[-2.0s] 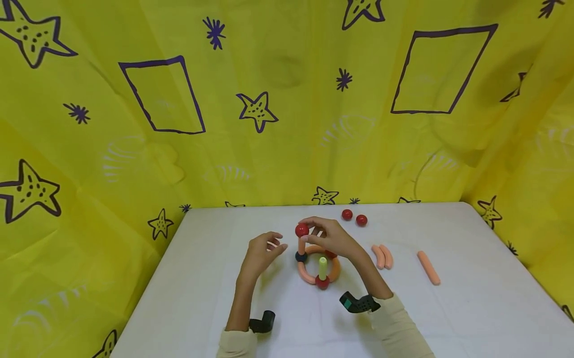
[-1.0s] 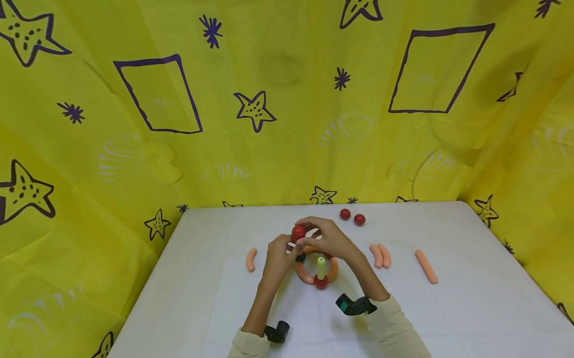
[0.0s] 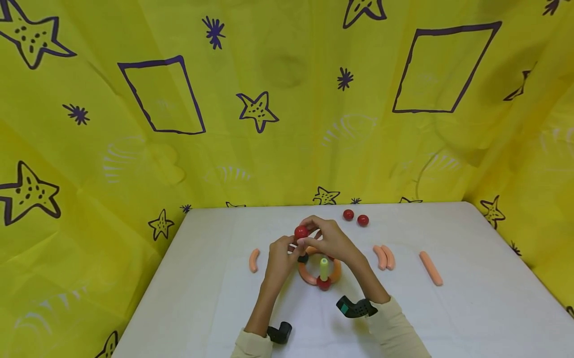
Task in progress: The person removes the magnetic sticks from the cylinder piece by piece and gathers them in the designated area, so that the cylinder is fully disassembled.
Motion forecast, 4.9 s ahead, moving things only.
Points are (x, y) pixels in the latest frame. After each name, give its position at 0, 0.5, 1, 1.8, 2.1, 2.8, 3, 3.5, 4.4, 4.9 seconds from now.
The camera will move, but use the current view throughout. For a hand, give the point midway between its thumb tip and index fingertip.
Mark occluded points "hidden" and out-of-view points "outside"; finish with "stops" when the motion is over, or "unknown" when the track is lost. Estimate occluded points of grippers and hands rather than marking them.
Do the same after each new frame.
red magnetic ball: (301, 233) (303, 228) (316, 222) (344, 229) (345, 225) stops
left hand: (309, 243) (310, 246) (311, 244) (312, 244) (311, 245) (311, 245) (311, 245) (311, 244) (310, 255) (307, 257)
right hand: (303, 236) (306, 231) (318, 224) (349, 228) (351, 225) (352, 225) (352, 225) (353, 227) (312, 238) (305, 251)

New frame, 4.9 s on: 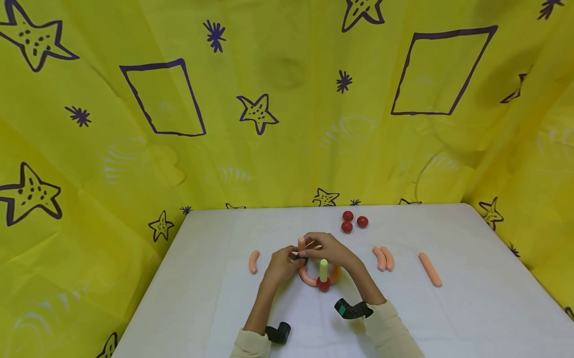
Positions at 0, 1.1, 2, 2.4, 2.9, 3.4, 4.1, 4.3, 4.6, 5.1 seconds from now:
straight peach stick: (301, 247) (305, 245) (309, 242) (312, 238) (313, 238) (331, 229) (391, 231) (415, 235) (438, 246) (440, 266)
right hand: (305, 252) (307, 253) (310, 252) (314, 245) (316, 243) (333, 234) (395, 231) (418, 234) (442, 246) (445, 265)

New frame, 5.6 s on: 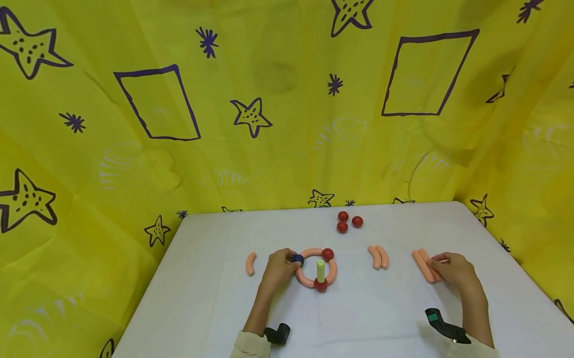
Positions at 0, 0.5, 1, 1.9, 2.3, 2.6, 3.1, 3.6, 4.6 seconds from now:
straight light green stick: (320, 271) (320, 271) (320, 271) (320, 268) (321, 268) (321, 268) (322, 269) (324, 267) (327, 262)
left hand: (303, 260) (303, 261) (297, 252) (323, 278) (325, 285) stops
right hand: (438, 262) (443, 253) (397, 234) (321, 275) (323, 279) (324, 279) (324, 279) (326, 279) (326, 272)

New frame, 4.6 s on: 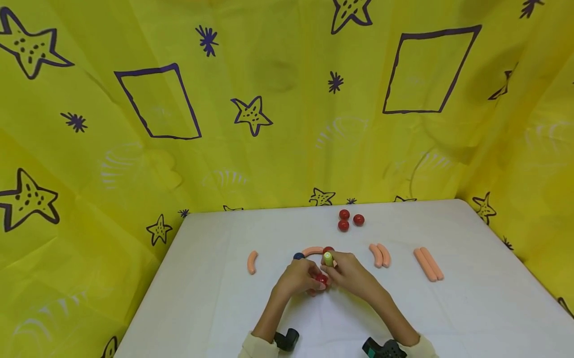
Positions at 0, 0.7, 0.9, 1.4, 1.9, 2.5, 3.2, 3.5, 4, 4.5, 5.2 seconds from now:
straight light green stick: (328, 261) (358, 239) (371, 237) (418, 240) (441, 251) (434, 252) (435, 258) stops
right hand: (327, 270) (358, 245) (372, 240) (421, 237) (449, 255) (444, 257) (447, 252) (435, 238) (352, 255) (325, 284) (324, 286)

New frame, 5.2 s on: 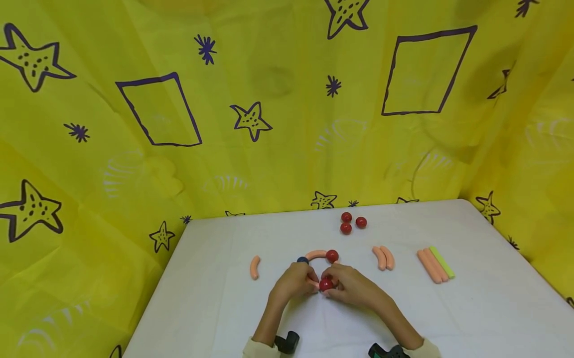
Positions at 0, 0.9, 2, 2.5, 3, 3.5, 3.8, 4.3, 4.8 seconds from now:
curved peach stick: (313, 283) (309, 286) (304, 283) (300, 279) (303, 274) (305, 276) (305, 277) (294, 264) (245, 259)
blue magnetic ball: (302, 261) (302, 261) (302, 262) (314, 266) (319, 270) stops
ring of curved peach sticks and red balls: (323, 271) (325, 271) (326, 271) (328, 285) (326, 294) stops
left hand: (323, 289) (318, 292) (303, 282) (306, 274) (308, 277) (309, 280) (310, 282) (301, 265) (250, 260)
right hand: (327, 289) (331, 290) (336, 261) (340, 276) (333, 274) (320, 275) (321, 275) (322, 271) (326, 271)

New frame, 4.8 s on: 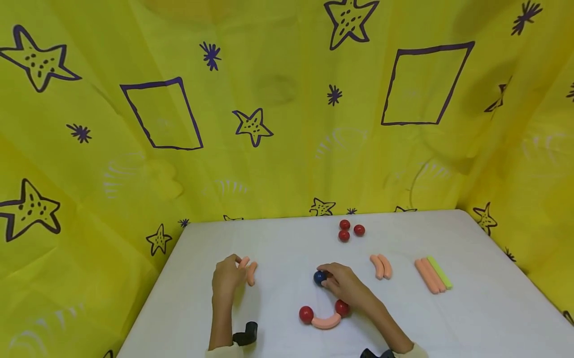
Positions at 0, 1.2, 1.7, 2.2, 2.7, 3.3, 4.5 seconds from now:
left hand: (248, 265) (247, 268) (261, 256) (309, 275) (320, 280) (320, 284) (318, 286)

